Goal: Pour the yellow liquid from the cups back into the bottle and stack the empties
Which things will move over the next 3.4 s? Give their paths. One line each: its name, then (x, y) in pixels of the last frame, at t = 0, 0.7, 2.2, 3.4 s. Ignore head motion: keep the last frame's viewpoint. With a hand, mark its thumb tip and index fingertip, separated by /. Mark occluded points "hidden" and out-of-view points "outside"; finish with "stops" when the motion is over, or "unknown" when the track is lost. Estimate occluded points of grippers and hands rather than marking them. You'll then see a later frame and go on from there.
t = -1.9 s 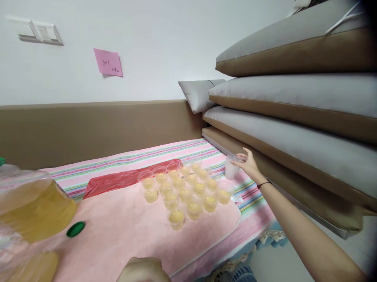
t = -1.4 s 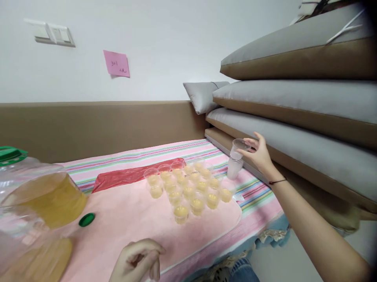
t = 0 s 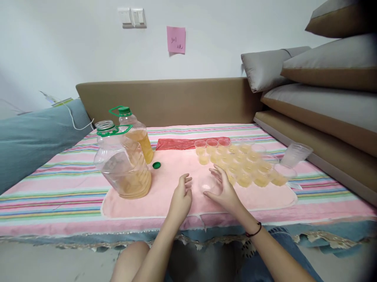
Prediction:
large uncapped plastic bottle with green handle: (125, 164) (125, 164) (228, 209) (285, 239)
clear plastic cup: (209, 188) (189, 198) stops
left hand: (189, 190)/(190, 175) (114, 190)/(99, 188) (189, 225)/(190, 185) (267, 262)/(263, 225)
right hand: (204, 191)/(213, 166) (157, 188)/(163, 164) (236, 215)/(232, 177) (299, 243)/(288, 197)

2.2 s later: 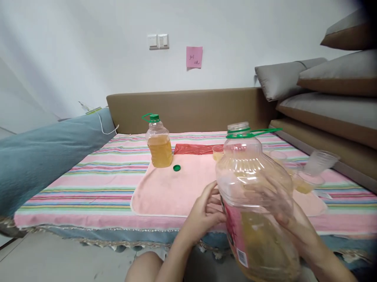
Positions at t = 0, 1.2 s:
large uncapped plastic bottle with green handle: (258, 208) (322, 239)
left hand: (230, 213)/(221, 182) (310, 253)/(298, 224)
right hand: (273, 207)/(262, 175) (340, 243)/(321, 198)

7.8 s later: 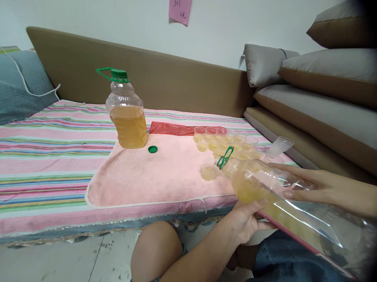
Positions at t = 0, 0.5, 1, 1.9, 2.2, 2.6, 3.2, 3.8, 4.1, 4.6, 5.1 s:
large uncapped plastic bottle with green handle: (292, 205) (289, 202) (287, 200) (209, 164) (143, 147) (119, 148) (119, 141) stops
clear plastic cup: (208, 172) (208, 172) (208, 172) (208, 172) (208, 172) (208, 172) (208, 172) (208, 172) (207, 172) (207, 165) (206, 152)
left hand: (269, 201)/(271, 196) (267, 198)/(266, 191) (266, 199)/(263, 189) (146, 167)/(168, 159) (81, 193)/(96, 172) (97, 188)/(100, 174) (131, 179)/(122, 165) (205, 179)/(196, 170) (213, 177)/(202, 163) (215, 167)/(205, 155) (212, 156)/(206, 148)

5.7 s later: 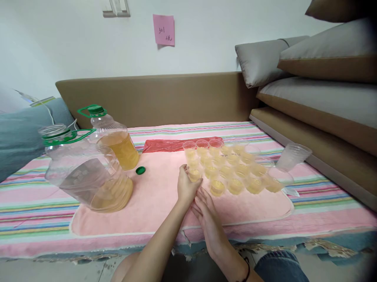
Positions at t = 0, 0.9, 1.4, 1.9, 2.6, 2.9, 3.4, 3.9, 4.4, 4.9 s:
clear plastic cup: hidden hidden hidden hidden (313, 155) (298, 152) (291, 151) (304, 139) (222, 176) (192, 204)
left hand: (200, 179)/(189, 166) (198, 179)/(187, 166) (197, 174)/(185, 161) (198, 175)/(186, 162) (194, 175)/(182, 162) (188, 174)/(180, 167) (191, 178)/(186, 176) (188, 177)/(187, 180) (174, 177)/(180, 183) (157, 195)/(160, 189)
right hand: (197, 195)/(196, 184) (196, 218)/(194, 208) (203, 223)/(201, 209) (211, 219)/(208, 203) (284, 181)/(281, 170) (308, 148)/(321, 143) (289, 147)/(309, 133) (301, 135)/(332, 116) (231, 178)/(240, 135) (189, 208)/(197, 177)

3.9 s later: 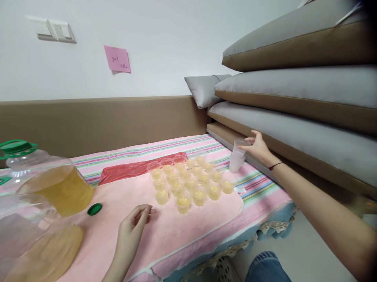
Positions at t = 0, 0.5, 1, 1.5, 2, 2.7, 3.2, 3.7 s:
large uncapped plastic bottle with green handle: (32, 239) (32, 239) (32, 239) (32, 239) (28, 245) (77, 227) outside outside
clear plastic cup: (240, 150) (176, 200) (158, 237) stops
left hand: (151, 207)/(152, 209) (134, 212)/(144, 216) (113, 241)/(119, 232) outside outside outside/(27, 251) outside/(157, 262) outside/(215, 270)
right hand: (238, 147)/(251, 131) (183, 201)/(188, 159) (155, 244)/(161, 203) (86, 260)/(107, 210) outside/(49, 216) outside/(85, 205) unknown

